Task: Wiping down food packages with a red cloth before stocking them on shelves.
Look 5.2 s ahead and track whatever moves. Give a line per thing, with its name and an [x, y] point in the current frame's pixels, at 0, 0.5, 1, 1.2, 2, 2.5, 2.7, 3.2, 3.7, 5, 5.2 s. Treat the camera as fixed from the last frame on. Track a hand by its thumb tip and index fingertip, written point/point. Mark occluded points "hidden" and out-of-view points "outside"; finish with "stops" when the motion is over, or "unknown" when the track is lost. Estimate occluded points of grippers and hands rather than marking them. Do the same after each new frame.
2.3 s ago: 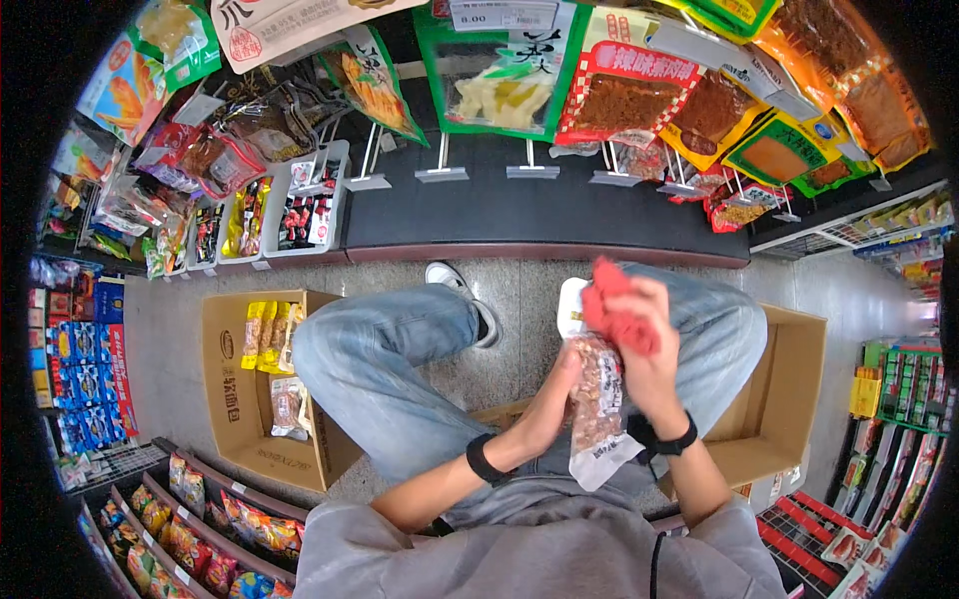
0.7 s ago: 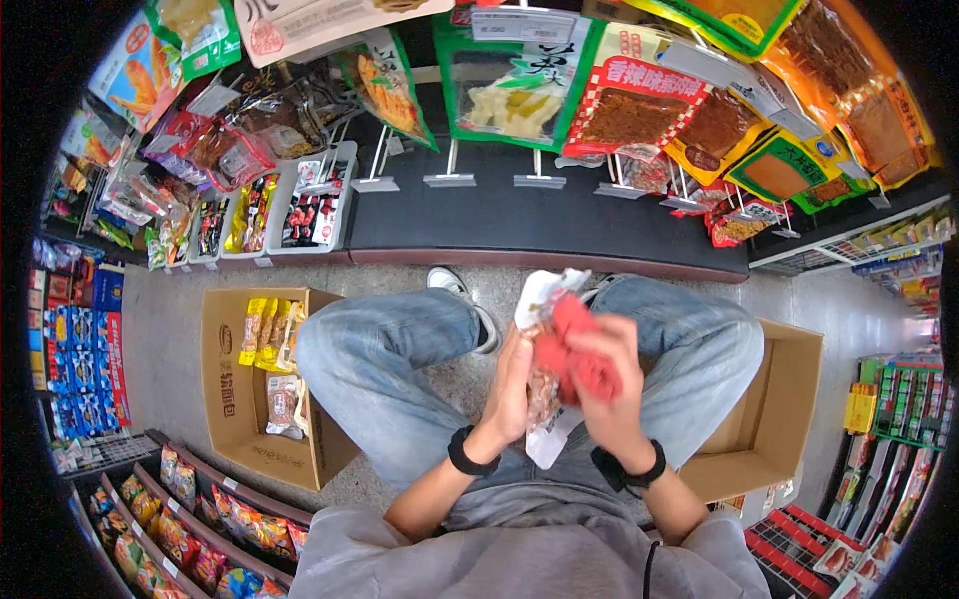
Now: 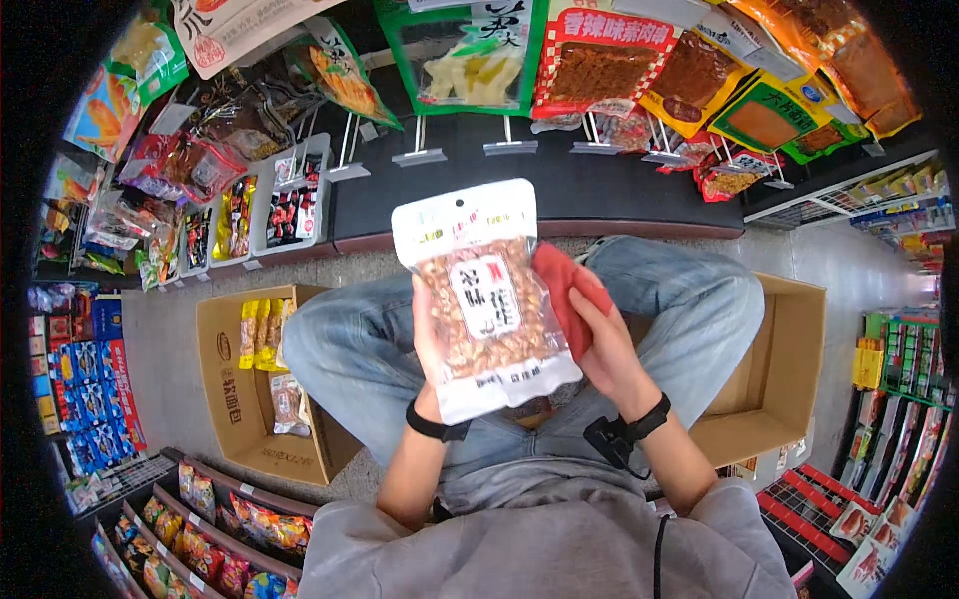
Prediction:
red cloth: [566, 292] [409, 404] [547, 354] [594, 293] [554, 290] [578, 347] [600, 331] [698, 263] [693, 277] [533, 288] [494, 324]
clear and white peanut packet: [482, 299] [500, 260] [453, 295] [491, 308] [502, 322] [523, 323] [543, 313] [673, 199] [640, 249] [497, 328] [470, 282]
left hand: [412, 279]/[472, 249] [407, 242]/[505, 205] [423, 356]/[422, 275] [472, 356]/[464, 284] [462, 339]/[498, 287] [487, 283]/[495, 294] [497, 285]/[494, 294] [665, 412]/[648, 378] [607, 393]/[590, 347] [473, 338]/[493, 297] [460, 321]/[492, 295]
right hand: [575, 289]/[566, 260] [466, 426]/[453, 391] [541, 352]/[542, 315] [579, 339]/[598, 277] [552, 299]/[553, 252] [550, 342]/[544, 301] [564, 329]/[559, 290] [700, 225]/[684, 202] [623, 289]/[676, 236] [530, 304]/[530, 249] [493, 339]/[476, 293]

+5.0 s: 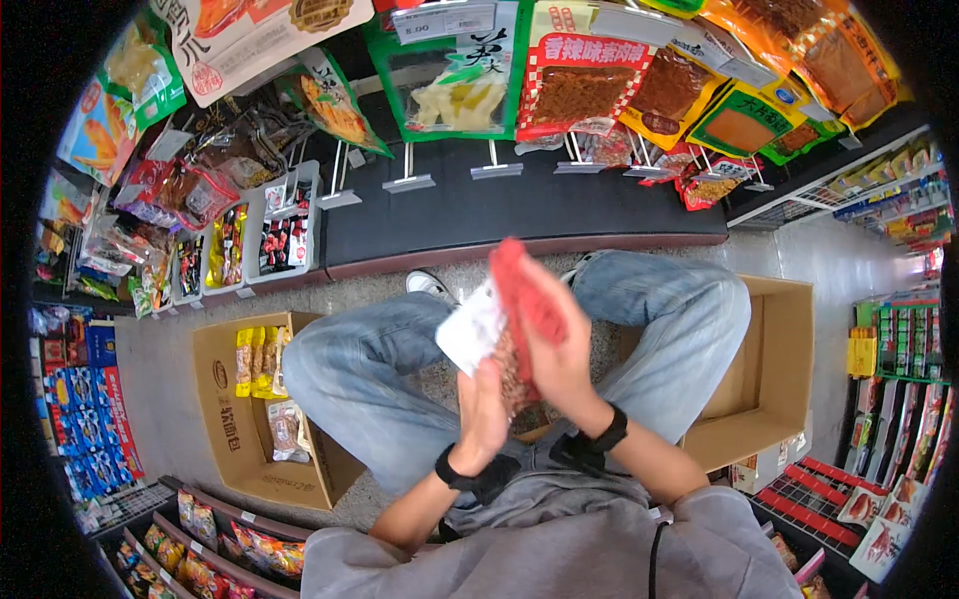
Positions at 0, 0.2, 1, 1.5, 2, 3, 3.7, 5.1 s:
red cloth: [524, 304] [489, 340] [477, 351] [503, 327] [500, 314] [547, 312] [510, 372] [627, 343]
clear and white peanut packet: [491, 344] [460, 301] [448, 294] [427, 303] [428, 304] [467, 308] [489, 277] [434, 331]
left hand: [468, 356]/[485, 316] [455, 340]/[484, 314] [393, 350]/[440, 304] [393, 336]/[416, 281] [399, 331]/[427, 282] [407, 293]/[450, 274] [456, 298]/[476, 272] [395, 313]/[441, 260]
right hand: [522, 319]/[520, 267] [489, 355]/[470, 312] [464, 378]/[447, 330] [497, 337]/[507, 284] [494, 342]/[507, 291] [537, 312]/[523, 277] [509, 390]/[494, 347] [639, 360]/[612, 291]

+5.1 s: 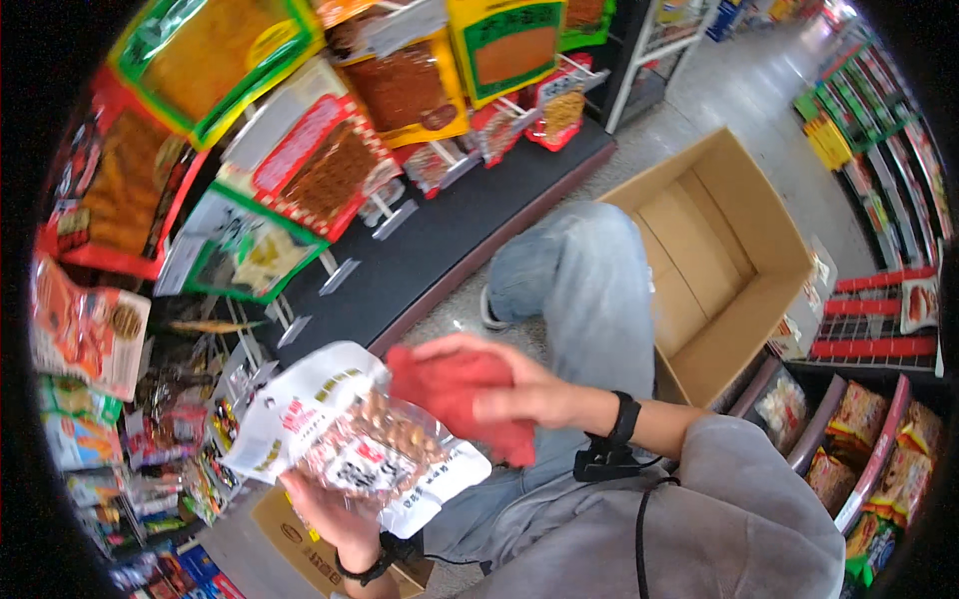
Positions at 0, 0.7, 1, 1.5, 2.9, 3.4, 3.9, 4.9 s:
red cloth: [457, 395] [718, 288] [679, 290] [688, 273] [650, 333] [440, 254] [404, 349] [462, 340]
clear and white peanut packet: [360, 442] [711, 226] [650, 256] [666, 241] [585, 226] [585, 226] hidden hidden
clear and white peanut packet: [381, 201] [381, 201] [381, 201] [381, 201] hidden [395, 226] [429, 232] [425, 382]
left hand: [276, 478]/[294, 418] [551, 327]/[553, 295] [484, 286]/[487, 281] [475, 280]/[461, 290] [381, 211]/[373, 210] [383, 217]/[374, 211] [417, 242]/[425, 239] [419, 374]/[443, 333]
right hand: [469, 410]/[425, 353] [717, 243]/[716, 236] [663, 270]/[662, 271] [677, 251]/[676, 254] [657, 358]/[640, 328] [476, 301]/[411, 280] [430, 364]/[394, 356] [449, 367]/[443, 302]

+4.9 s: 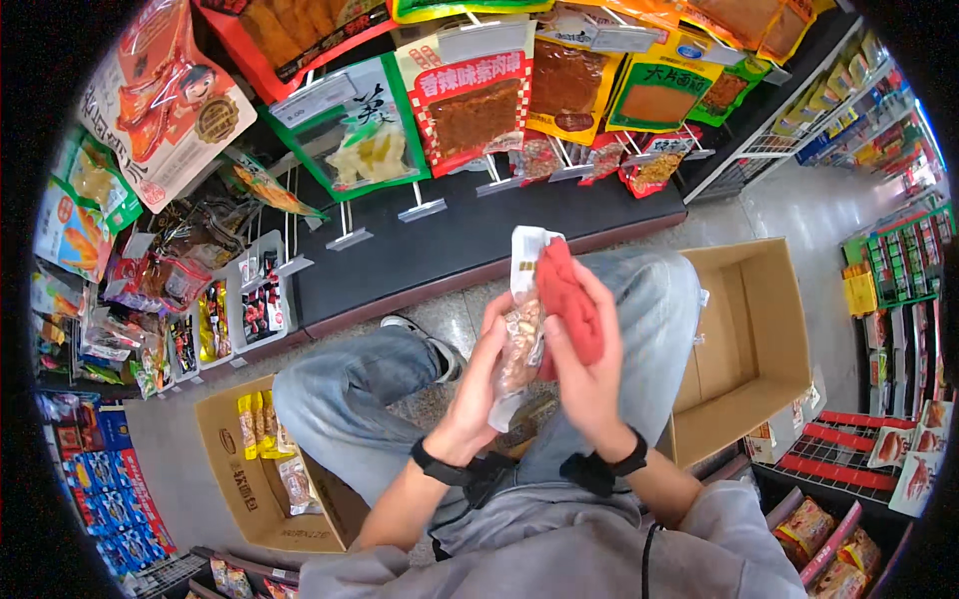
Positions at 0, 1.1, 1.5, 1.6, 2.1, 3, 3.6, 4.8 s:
red cloth: [568, 304] [476, 346] [449, 367] [469, 327] [520, 286] [480, 356] [471, 382] [486, 335]
clear and white peanut packet: [521, 326] [442, 276] [410, 279] [443, 313] [480, 351] [440, 302] [465, 310] [457, 384]
left hand: [507, 320]/[530, 298] [417, 323]/[439, 284] [380, 339]/[400, 296] [420, 357]/[437, 304] [468, 358]/[475, 308] [447, 346]/[442, 308] [435, 349]/[463, 324] [453, 366]/[469, 333]
right hand: [545, 323]/[565, 266] [474, 370]/[464, 316] [453, 402]/[430, 351] [481, 346]/[464, 284] [520, 303]/[518, 251] [493, 353]/[486, 313] [472, 395]/[453, 361] [482, 368]/[467, 320]

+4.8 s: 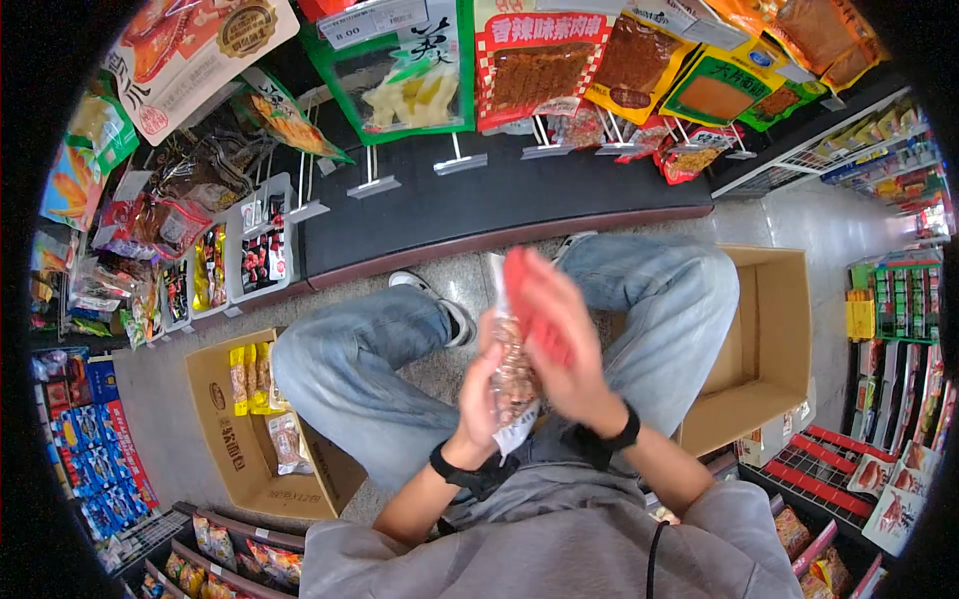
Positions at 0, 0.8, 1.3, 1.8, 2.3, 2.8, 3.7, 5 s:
red cloth: [536, 310] [524, 400] [723, 394] [731, 355] [725, 365] [723, 336] [776, 276] [524, 361]
clear and white peanut packet: [511, 367] [482, 281] [789, 285] [739, 307] [715, 325] [711, 298] [711, 298] hidden
clear and white peanut packet: hidden hidden [516, 120] [516, 120] [516, 120] [501, 112] [533, 198] [511, 278]
left hand: [490, 339]/[504, 302] [471, 276]/[457, 233] [653, 447]/[685, 365] [638, 319]/[636, 278] [489, 217]/[488, 208] [484, 117]/[471, 113] [538, 212]/[522, 187] [491, 335]/[488, 273]
right hand: [525, 346]/[519, 292] [529, 407]/[525, 347] [755, 343]/[741, 309] [733, 330]/[730, 327] [717, 345]/[717, 333] [720, 324]/[716, 313] [793, 295]/[791, 259] [512, 398]/[531, 303]

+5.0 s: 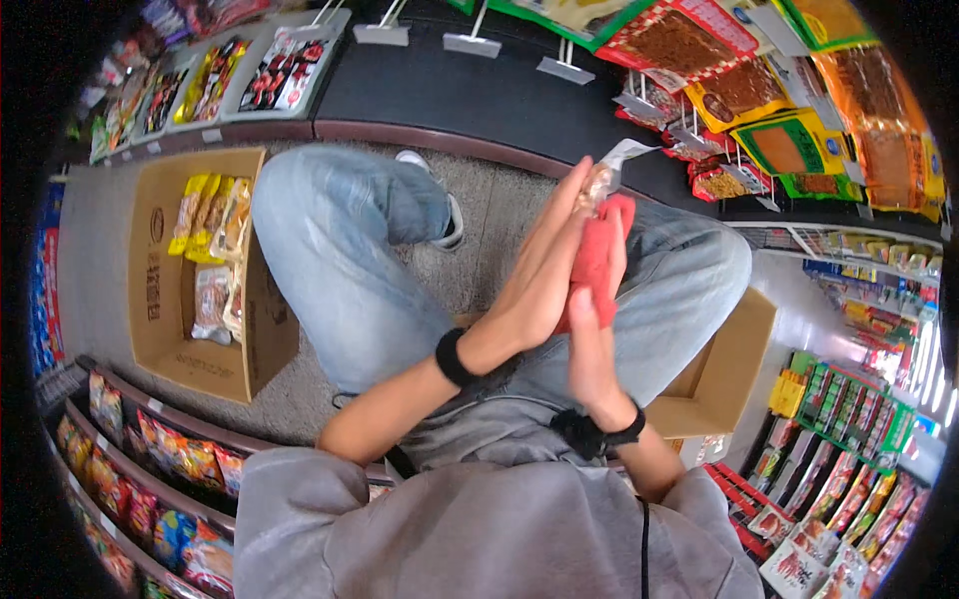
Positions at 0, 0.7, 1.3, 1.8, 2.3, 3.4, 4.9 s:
red cloth: [598, 262] [605, 238] [595, 224] [583, 248] [610, 288] [568, 295] [530, 249]
clear and white peanut packet: [602, 183] [563, 287] [541, 259] [553, 281] [569, 307] [563, 226] [511, 199]
left hand: [580, 221]/[583, 168] [554, 254]/[556, 217] [499, 220]/[531, 203] [533, 258]/[541, 230] [582, 266]/[576, 242] [553, 253]/[544, 211] [488, 237]/[496, 186]
right hand: [585, 291]/[614, 213] [604, 244]/[631, 199] [577, 293]/[602, 222] [572, 267]/[580, 214] [590, 305]/[608, 279] [554, 308]/[577, 269] [535, 268]/[544, 220]

